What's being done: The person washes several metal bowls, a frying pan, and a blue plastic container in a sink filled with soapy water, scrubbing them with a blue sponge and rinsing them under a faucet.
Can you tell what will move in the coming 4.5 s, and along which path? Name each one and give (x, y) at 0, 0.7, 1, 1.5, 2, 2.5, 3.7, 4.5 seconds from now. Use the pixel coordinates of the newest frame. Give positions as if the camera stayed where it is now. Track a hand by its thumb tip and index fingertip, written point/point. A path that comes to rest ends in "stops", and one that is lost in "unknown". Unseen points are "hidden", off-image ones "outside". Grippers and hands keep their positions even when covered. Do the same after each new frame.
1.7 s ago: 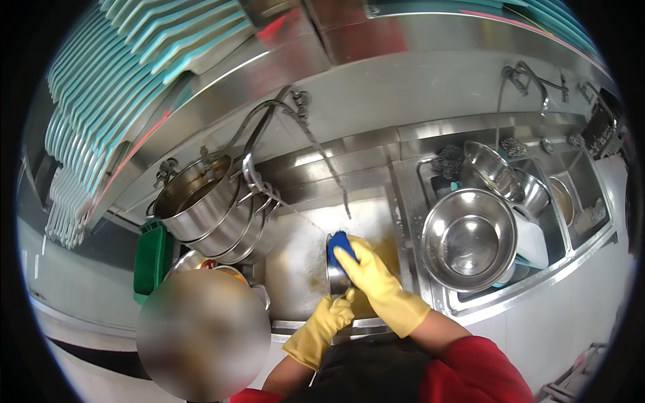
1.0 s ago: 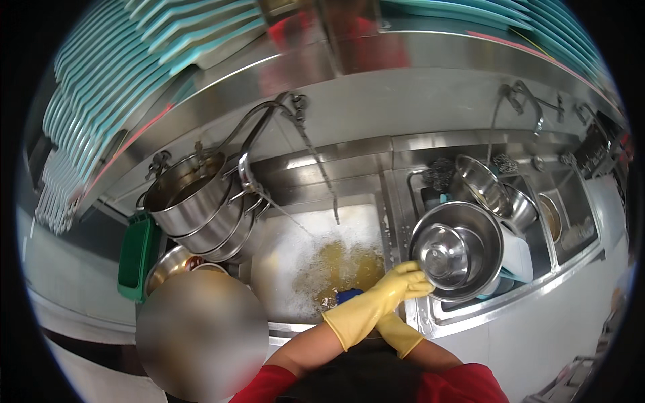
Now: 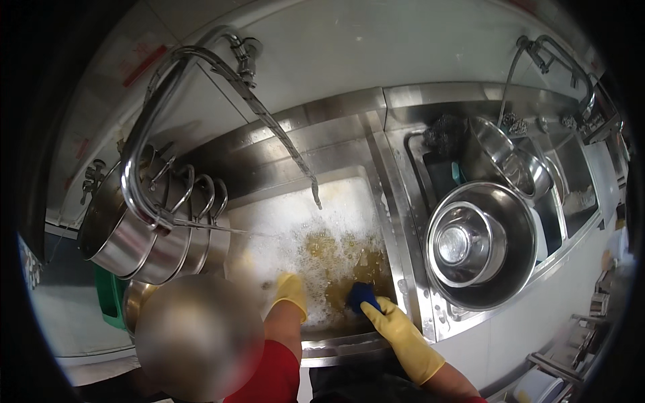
blue scrubbing cloth: (362, 297) (363, 297) (363, 295) (362, 296) (363, 296) (331, 270) (337, 305) (353, 313)
small white dish with teal rim: hidden hidden hidden hidden (312, 259) (318, 289) (283, 282) (356, 261)
left hand: (293, 274)/(284, 267) (295, 262)/(288, 269) (314, 276)/(299, 264) (296, 278)/(284, 275) (306, 271)/(306, 269) (310, 301)/(313, 294) (294, 305)/(302, 300) (352, 280)/(357, 277)
right hand: (363, 309)/(363, 309) (364, 313)/(365, 311) (362, 310)/(362, 306) (363, 312)/(365, 310) (362, 306)/(363, 301) (321, 287)/(322, 282) (331, 310)/(326, 300) (337, 290)/(332, 283)

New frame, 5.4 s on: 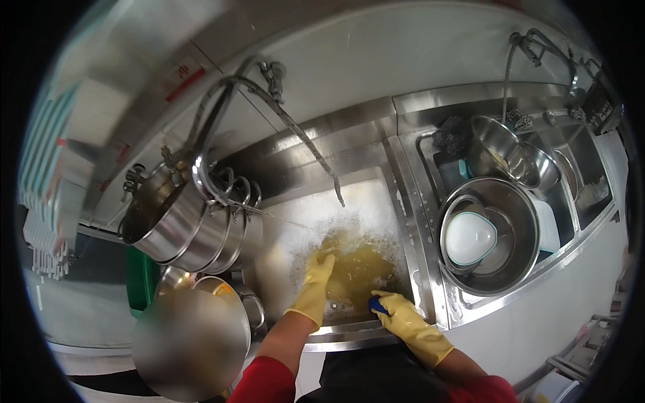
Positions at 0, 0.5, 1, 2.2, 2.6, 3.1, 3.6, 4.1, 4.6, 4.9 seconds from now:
blue scrubbing cloth: (377, 305) (379, 303) (377, 301) (377, 306) (377, 304) (383, 290) (358, 249) (357, 275) (377, 262) (368, 276)
small white dish with teal rim: hidden hidden hidden hidden hidden (353, 277) (348, 279) (339, 264) (349, 277) (337, 277)
small white dish with teal rim: hidden hidden hidden hidden hidden hidden (361, 294) (308, 301) stops
left hand: (329, 255)/(318, 249) (350, 227)/(351, 229) (366, 231)/(355, 232) (376, 196)/(377, 201) (356, 194)/(352, 192) (357, 277)/(355, 261) (338, 277)/(338, 268) (349, 277)/(350, 272) (334, 289)/(321, 273) (328, 290)/(320, 273)
right hand: (379, 312)/(378, 309) (379, 308)/(384, 311) (381, 312)/(383, 312) (378, 311)/(382, 313) (378, 309)/(382, 310) (379, 292)/(377, 284) (350, 250)/(352, 254) (354, 274)/(352, 272) (364, 263)/(367, 260) (358, 270)/(365, 263)

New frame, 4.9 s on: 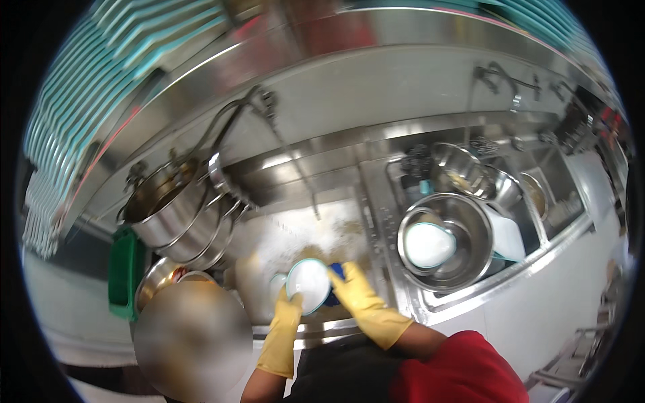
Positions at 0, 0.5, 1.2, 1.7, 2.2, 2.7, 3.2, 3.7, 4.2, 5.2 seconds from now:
blue scrubbing cloth: (336, 280) (342, 296) (344, 289) (337, 292) (310, 286) (336, 255) (340, 278) (343, 300) stops
small white dish with teal rim: (308, 285) (354, 253) (443, 237) stops
small white dish with teal rim: (280, 289) (280, 289) (283, 289) (299, 283) (309, 283) (324, 265) (419, 238) (434, 246) stops
left hand: (300, 295)/(293, 281) (339, 260)/(332, 240) (287, 289)/(263, 284) (298, 291)/(298, 294) (297, 295)/(297, 286) (324, 283)/(332, 285) (409, 243)/(405, 237) (320, 200)/(309, 184) (287, 118)/(259, 117) (328, 250)/(317, 245)
right hand: (326, 274)/(333, 269) (344, 313)/(340, 305) (345, 292)/(347, 288) (332, 294)/(335, 285) (324, 298)/(315, 294) (327, 264)/(325, 253) (339, 306)/(335, 297) (348, 310)/(344, 301) (348, 309)/(347, 298) (351, 319)/(343, 307)

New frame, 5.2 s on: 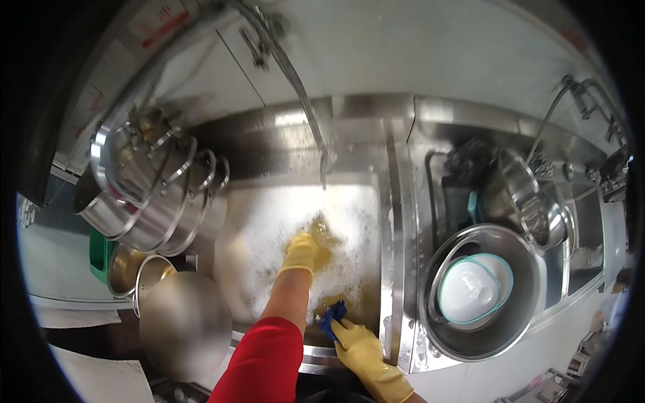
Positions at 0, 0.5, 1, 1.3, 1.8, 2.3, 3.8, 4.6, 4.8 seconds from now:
blue scrubbing cloth: (333, 316) (332, 318) (333, 319) (334, 315) (318, 259) (324, 272) (374, 290) (269, 267) (267, 267)
square teal and white plate: hidden hidden hidden (321, 253) (321, 275) (304, 273) (320, 281) (289, 302) (290, 309)
square teal and white plate: hidden hidden hidden (316, 254) (309, 267) (282, 253) hidden hidden hidden
left hand: (330, 238)/(317, 227) (310, 255)/(296, 242) (328, 248)/(314, 235) (335, 242)/(324, 236) (312, 277)/(302, 268) (288, 277)/(281, 264) (286, 284)/(291, 272) (279, 305)/(280, 298) (275, 312)/(278, 299)
right hand: (340, 341)/(334, 325) (340, 340)/(332, 324) (340, 340)/(334, 321) (341, 336)/(334, 319) (313, 280)/(318, 259) (310, 293)/(306, 277) (344, 297)/(347, 273) (257, 297)/(256, 285) (258, 267)/(260, 253)

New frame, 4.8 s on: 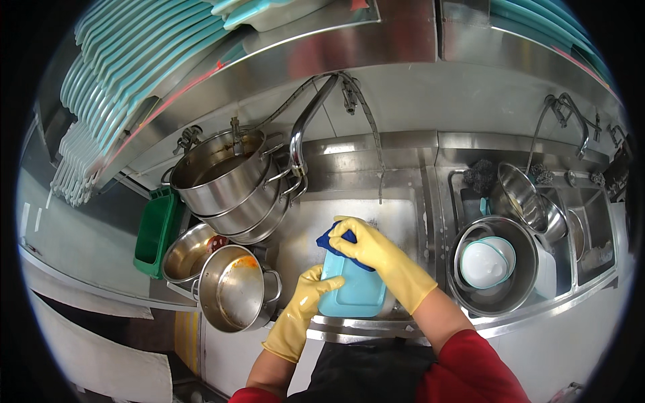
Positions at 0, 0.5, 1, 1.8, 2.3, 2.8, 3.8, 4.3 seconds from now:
blue scrubbing cloth: (341, 245) (377, 251) (389, 262) (377, 270) (339, 271) (352, 253) (381, 289) (342, 235)
square teal and white plate: (354, 279) (344, 271) (344, 263) (337, 256) (332, 254) (346, 261) (334, 260) (334, 279)
left hand: (343, 280)/(344, 272) (323, 279)/(327, 273) (317, 258)/(321, 244) (305, 250)/(308, 249) (324, 272)/(303, 260) (322, 272)/(322, 269) (315, 264)/(316, 263) (325, 272)/(325, 267)
right hand: (335, 244)/(336, 235) (369, 232)/(366, 229) (381, 241)/(377, 237) (367, 285)/(375, 266) (350, 298)/(338, 294) (358, 267)/(350, 259) (383, 291)/(385, 288) (337, 253)/(335, 254)

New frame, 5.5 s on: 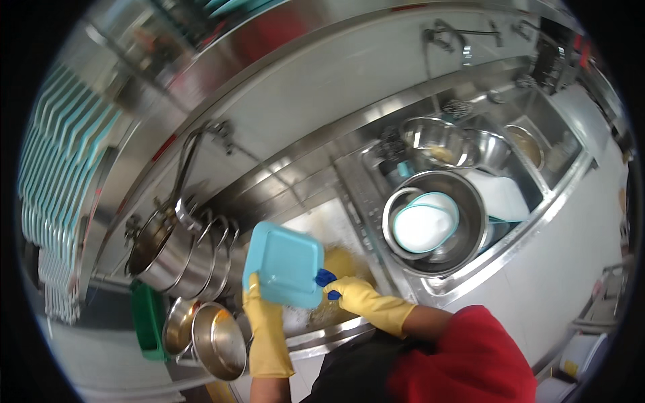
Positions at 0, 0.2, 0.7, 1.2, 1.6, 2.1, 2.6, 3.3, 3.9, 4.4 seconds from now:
blue scrubbing cloth: (328, 283) (335, 277) (356, 299) (355, 298) (355, 298) (359, 297) (332, 278) (301, 291) (356, 301) (356, 289)
square teal and white plate: (284, 266) (298, 247) (433, 144) (441, 135) stops
square teal and white plate: hidden hidden hidden hidden hidden hidden (332, 283) (301, 269) (312, 286) (294, 300)
left hand: (259, 275)/(261, 272) (277, 258)/(279, 252) (436, 170)/(439, 163) (352, 211)/(344, 194) (317, 278)/(313, 275) (332, 280)/(331, 278) (326, 288)/(326, 281) (292, 283)/(288, 279) (302, 308)/(304, 301) (297, 316)/(294, 309)
right hand: (340, 297)/(323, 290) (333, 292)/(324, 272) (358, 309)/(341, 301) (356, 312)/(340, 303) (356, 312)/(346, 307) (359, 311)/(347, 302) (332, 287)/(324, 271) (301, 318)/(298, 293) (341, 279)/(331, 268) (343, 290)/(344, 277)

